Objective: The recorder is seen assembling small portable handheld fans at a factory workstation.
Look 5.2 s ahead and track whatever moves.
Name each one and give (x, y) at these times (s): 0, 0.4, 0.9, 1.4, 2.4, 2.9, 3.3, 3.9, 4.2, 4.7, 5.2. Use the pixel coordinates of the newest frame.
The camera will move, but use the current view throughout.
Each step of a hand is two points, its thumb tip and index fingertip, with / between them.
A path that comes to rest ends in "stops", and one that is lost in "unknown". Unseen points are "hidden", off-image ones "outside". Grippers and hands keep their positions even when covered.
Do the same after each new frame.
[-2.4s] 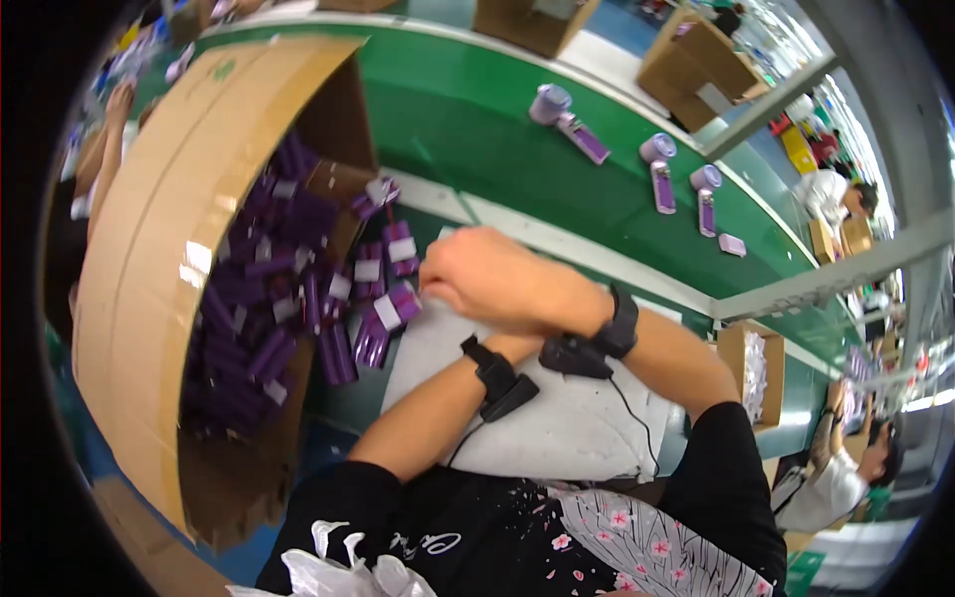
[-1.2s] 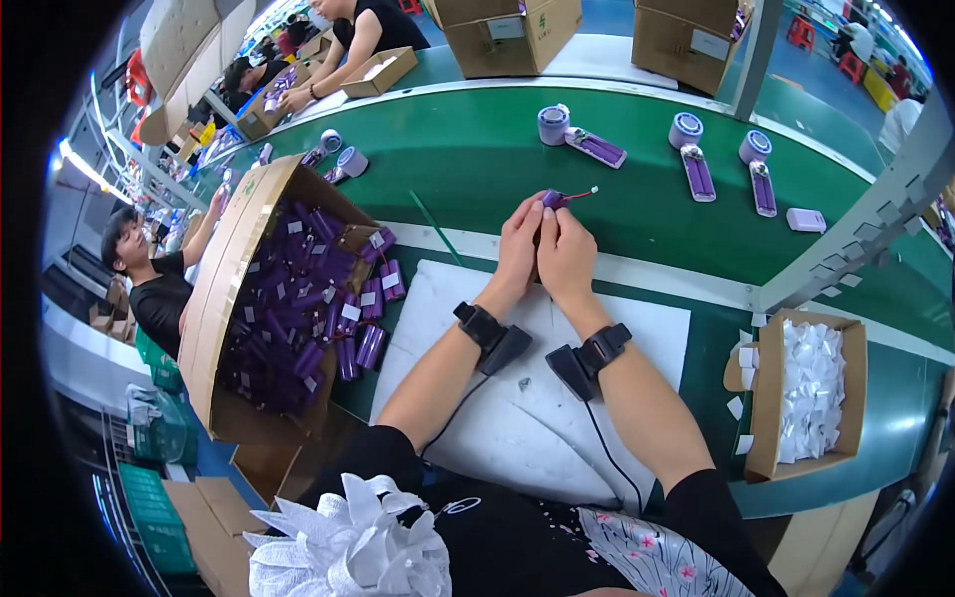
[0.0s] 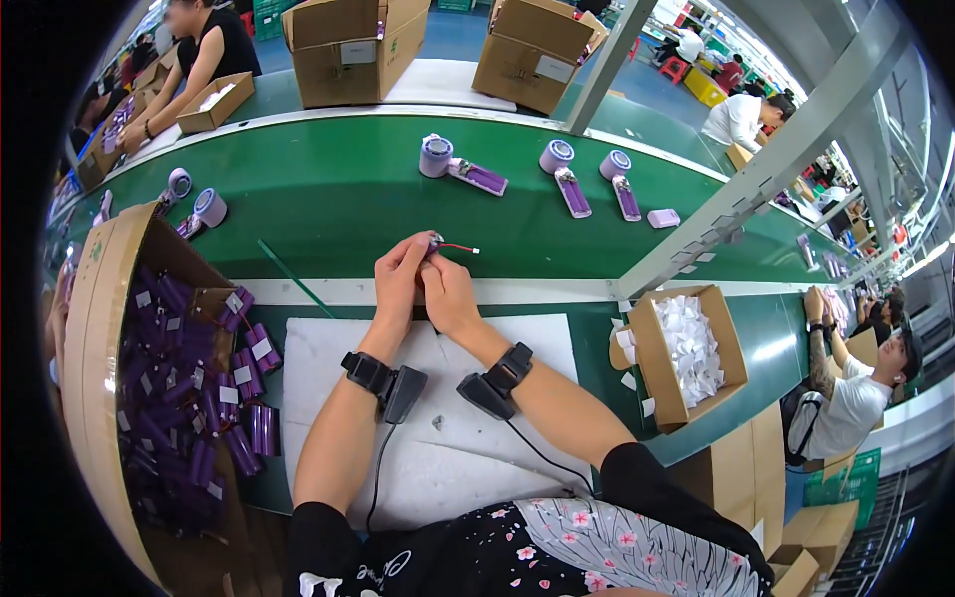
purple battery pack with red lead: (431, 245) (423, 246) (422, 245) (425, 245) (437, 248) (431, 245) (367, 233) (474, 245) (452, 276) (445, 251) (476, 268)
thin green plastic strip: (295, 278) (295, 278) (295, 278) (295, 278) (295, 278) (295, 278) (295, 278) (295, 278) (295, 278) (287, 257) (296, 278)
small white adhesive backing paper: hidden hidden hidden hidden hidden hidden (435, 234) (432, 181) stops
left hand: (418, 238)/(430, 236) (408, 236)/(425, 237) (406, 234)/(423, 235) (411, 233)/(429, 234) (427, 236)/(441, 239) (421, 231)/(437, 242) (358, 225)/(371, 225) (465, 215)/(489, 216) (504, 225)/(523, 225) (486, 219)/(498, 224) (479, 227)/(497, 265)
right hand: (425, 261)/(418, 268) (415, 255)/(415, 266) (417, 257)/(417, 269) (423, 258)/(419, 269) (434, 258)/(432, 278) (433, 262)/(433, 277) (435, 253)/(433, 261) (415, 280)/(415, 271) (353, 300)/(359, 294) (349, 277)/(345, 272) (346, 284)/(338, 277)

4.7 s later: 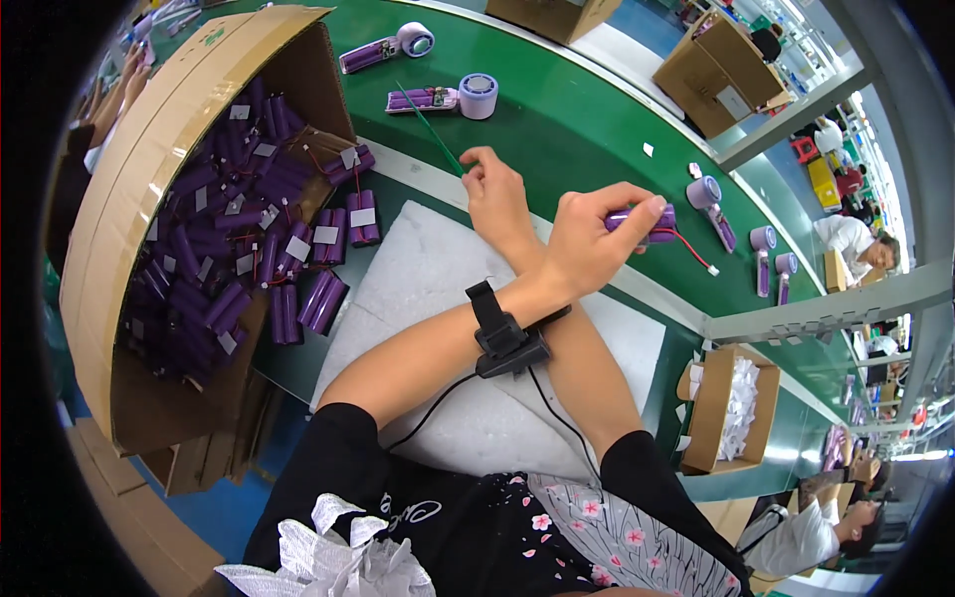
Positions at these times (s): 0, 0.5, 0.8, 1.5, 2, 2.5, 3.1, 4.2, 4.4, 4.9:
purple battery pack with red lead: (643, 222) (621, 244) (617, 243) (615, 251) stops
thin green plastic strip: (431, 130) (428, 154) (426, 154) (431, 150) (441, 144) (443, 140) (448, 140) (466, 137) (470, 136) (475, 135)
left hand: (661, 208)/(659, 215) (634, 206)/(626, 246) (626, 200)/(624, 242) (627, 202)/(622, 247) (630, 207)/(623, 250) (631, 210)/(622, 253) (633, 214)/(621, 257) (635, 220)/(620, 258) stops
right hand: (468, 179)/(465, 172) (460, 184)/(455, 173) (450, 188)/(445, 176) (439, 193)/(438, 180) (435, 196)/(441, 176) (442, 191)/(442, 174) (445, 188)/(445, 173) (452, 182)/(460, 162) (460, 181)/(468, 162) (467, 177)/(470, 164)

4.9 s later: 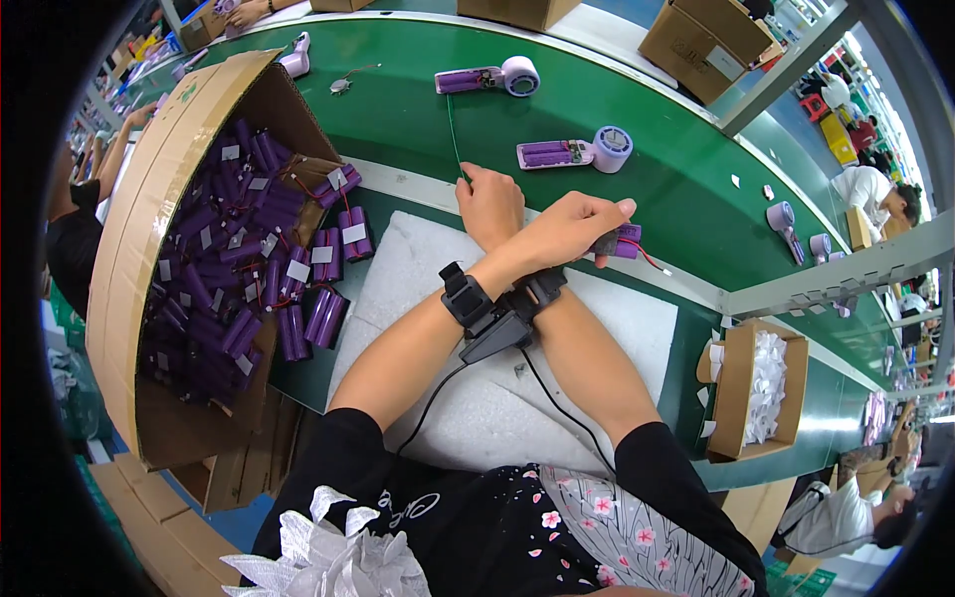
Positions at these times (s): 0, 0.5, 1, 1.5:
thin green plastic strip: (454, 137) (460, 132) (472, 130) (413, 151)
left hand: (632, 202)/(626, 241) (632, 204)/(626, 242) (635, 204)/(627, 243) (637, 211)/(610, 252)
right hand: (462, 179)/(463, 166) (464, 176)/(467, 165) (468, 172)/(473, 162) (447, 184)/(445, 178)

